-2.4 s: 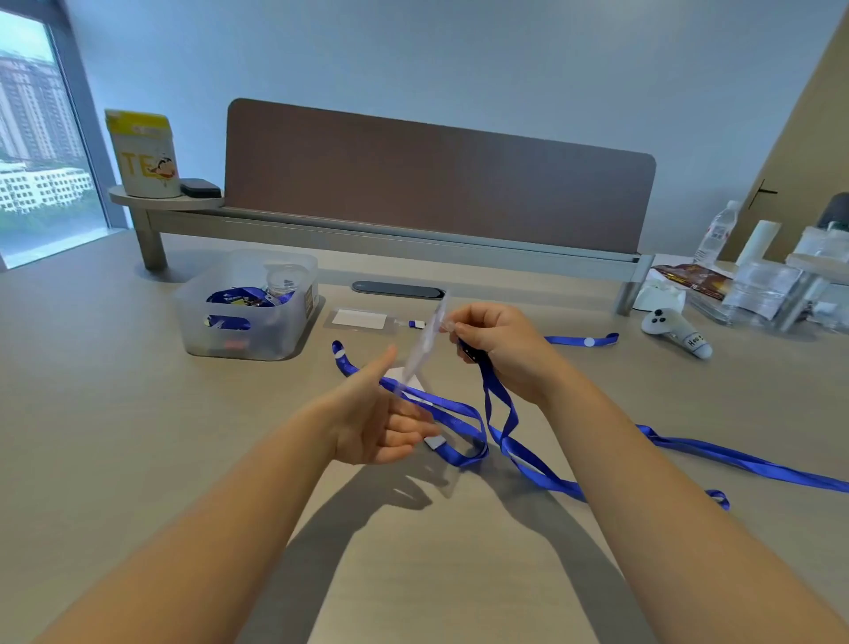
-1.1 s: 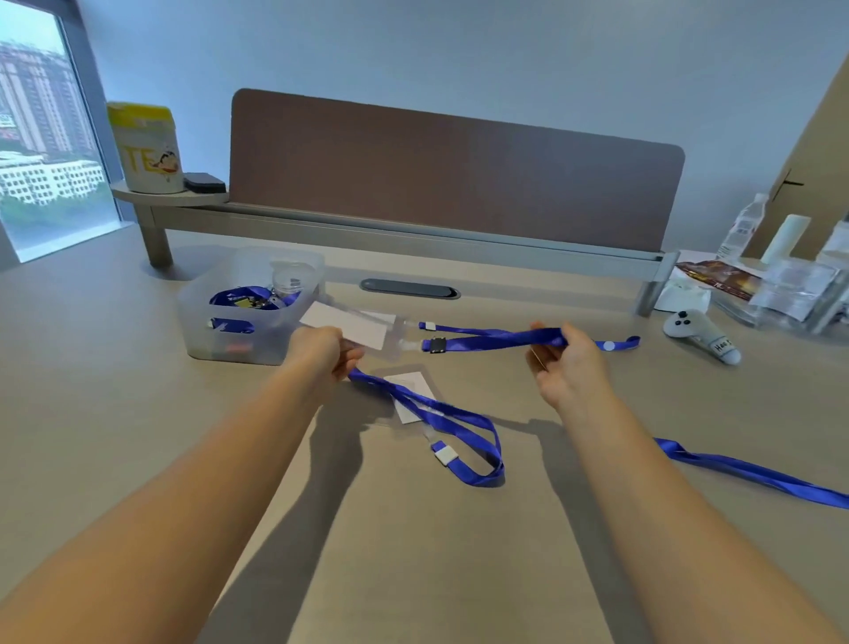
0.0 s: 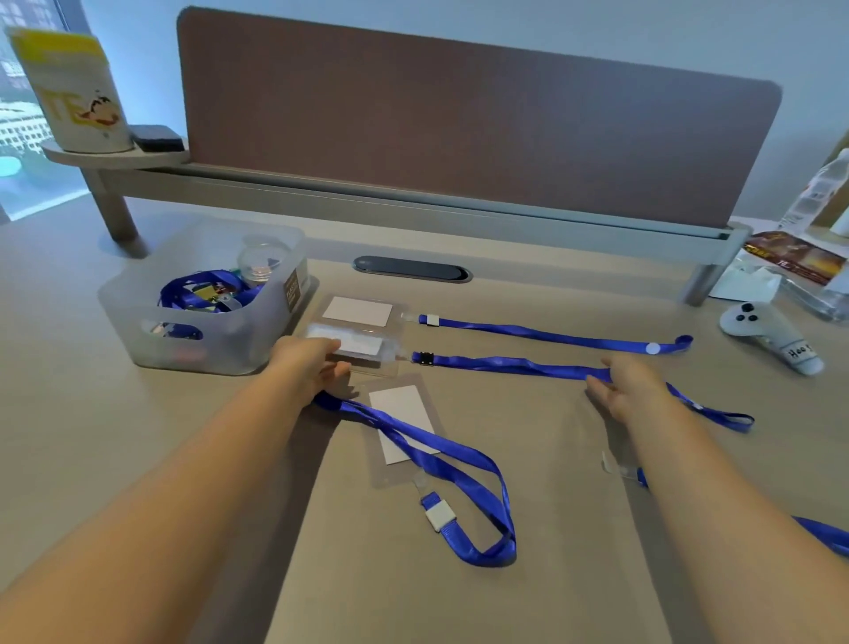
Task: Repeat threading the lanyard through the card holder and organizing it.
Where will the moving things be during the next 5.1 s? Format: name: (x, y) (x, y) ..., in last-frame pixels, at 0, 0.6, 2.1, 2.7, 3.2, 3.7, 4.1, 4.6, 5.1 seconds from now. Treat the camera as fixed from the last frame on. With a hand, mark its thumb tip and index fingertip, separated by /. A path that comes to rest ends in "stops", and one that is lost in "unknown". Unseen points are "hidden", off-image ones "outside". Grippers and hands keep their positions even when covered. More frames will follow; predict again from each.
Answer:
blue lanyard with black buckle: (564, 372) (589, 410) stops
blue lanyard with white clip: (451, 458) (395, 439) (432, 469) (355, 511) (374, 479) (303, 568) (298, 575) (308, 577) (317, 570)
clear card holder with white card: (403, 424) (403, 424) (373, 388) (376, 392) (333, 429) (332, 451) (343, 453) (357, 471) (351, 473)
left hand: (343, 348)/(334, 347) (304, 395)/(311, 391) (281, 398)/(290, 402) (319, 400)/(328, 429) (311, 378)/(321, 345) (317, 391)/(319, 426) (334, 379)/(335, 413) (335, 386)/(353, 394) (334, 366)/(352, 373)
right hand: (600, 363)/(600, 360) (412, 416)/(438, 429) (394, 391)/(393, 394) (410, 386)/(395, 403) (428, 419)/(420, 441) (344, 404)/(353, 395) (353, 383)/(352, 363) (335, 394)/(349, 372) (357, 374)/(365, 382)

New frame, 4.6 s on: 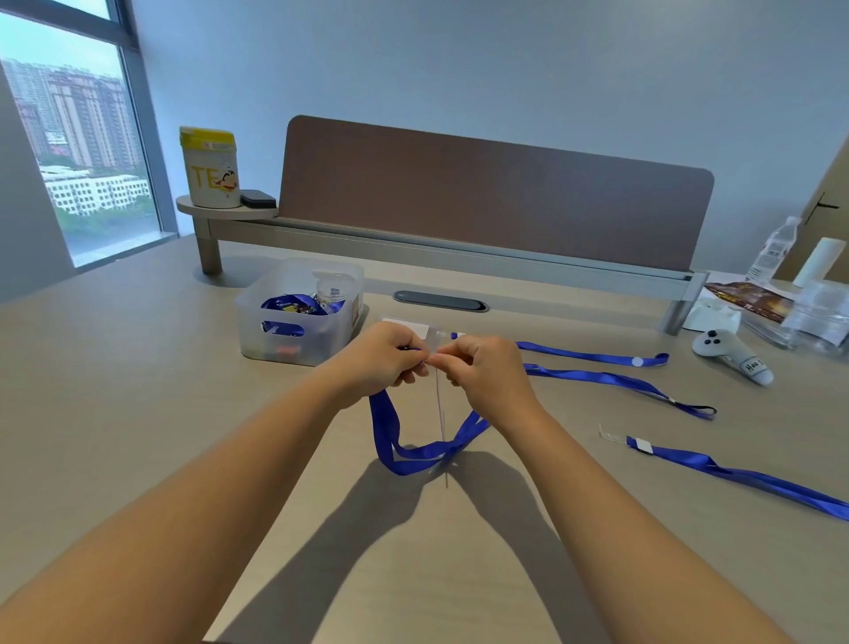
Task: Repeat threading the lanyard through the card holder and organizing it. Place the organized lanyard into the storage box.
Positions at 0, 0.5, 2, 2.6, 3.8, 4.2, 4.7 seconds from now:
blue lanyard with white clip: (411, 459) (415, 460) (401, 472) (397, 473) (361, 447) (340, 377) (296, 275)
clear card holder with white card: (439, 398) (433, 403) (404, 395) (404, 384) (541, 410) (466, 375) (405, 321)
left hand: (425, 345)/(431, 356) (424, 333)/(429, 344) (443, 367)/(415, 329) (416, 334)/(421, 342) (453, 434)/(450, 428) (379, 307)/(381, 310) (289, 232)/(289, 233)
right hand: (427, 347)/(429, 342) (438, 339)/(436, 351) (441, 333)/(427, 337) (438, 356)/(430, 337) (595, 387)/(589, 367) (502, 335)/(498, 333) (433, 289)/(429, 286)

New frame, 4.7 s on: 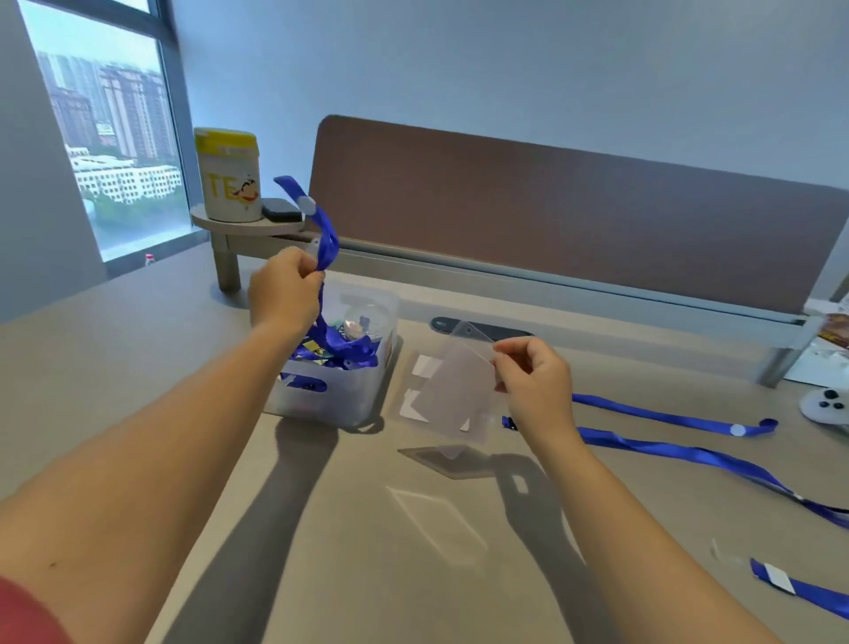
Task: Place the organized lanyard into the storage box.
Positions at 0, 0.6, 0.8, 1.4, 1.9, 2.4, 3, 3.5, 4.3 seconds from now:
blue lanyard with white clip: (320, 312) (331, 339) stops
clear card holder with white card: (455, 385) (478, 413) (547, 481) (655, 504) (622, 516) (586, 503) (599, 484) (591, 549) (593, 508)
blue lanyard with white clip: (823, 598) (823, 598) (823, 598) (823, 598) outside outside outside outside outside
left hand: (314, 264)/(314, 264) (471, 388)/(471, 380) (529, 453)/(530, 467) (628, 492)/(638, 491) (607, 512)/(605, 469) (587, 458)/(597, 432) (584, 476)/(601, 431) (607, 477)/(623, 421) (612, 512)/(624, 448)
right hand: (495, 348)/(489, 344) (540, 384)/(528, 370) (618, 452)/(601, 434) (748, 563)/(750, 574) (733, 516)/(718, 519) (658, 477)/(654, 504) (646, 487)/(648, 521) (646, 487)/(643, 507) (622, 491)/(607, 501)

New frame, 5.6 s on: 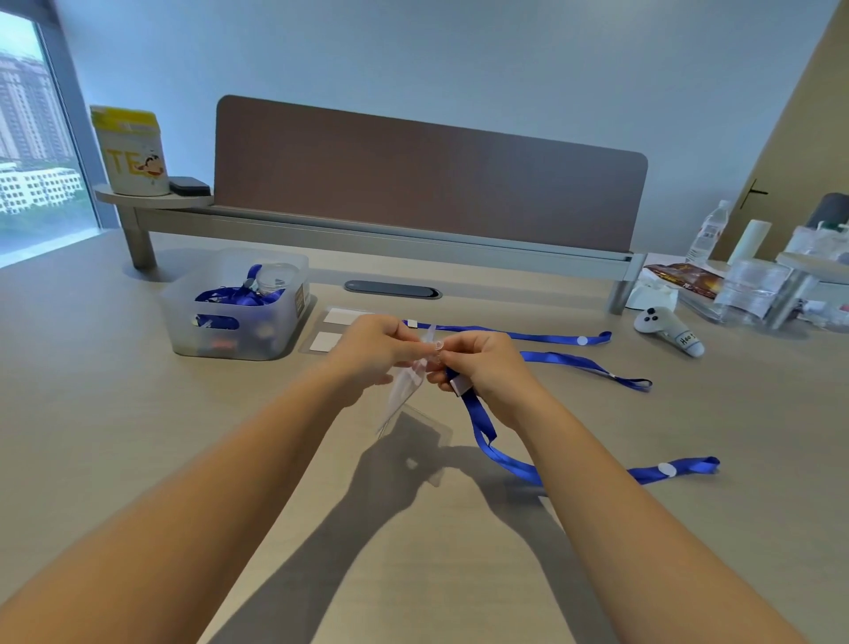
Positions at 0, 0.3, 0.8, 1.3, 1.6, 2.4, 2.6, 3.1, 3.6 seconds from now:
clear card holder with white card: (403, 389) (414, 397) (416, 399) (414, 398) (419, 385) (431, 333) (399, 312) (375, 307) (316, 372)
blue lanyard with white clip: (528, 473) (538, 490) (532, 493) (528, 489) (514, 483) (514, 478) (516, 487) (559, 478) (545, 383)
left hand: (440, 341)/(430, 352) (431, 361)/(437, 366) (432, 357)/(435, 359) (431, 348)/(427, 355) (436, 336)/(432, 344) (402, 329)/(437, 391) (391, 320)/(395, 323) (382, 314)/(383, 316) (321, 381)/(320, 375)
right hand: (435, 351)/(423, 354) (436, 364)/(429, 379) (428, 366)/(422, 371) (427, 363)/(420, 373) (431, 353)/(424, 358) (446, 318)/(437, 321) (449, 341)/(434, 345) (470, 346)/(424, 348) (554, 370)/(548, 375)

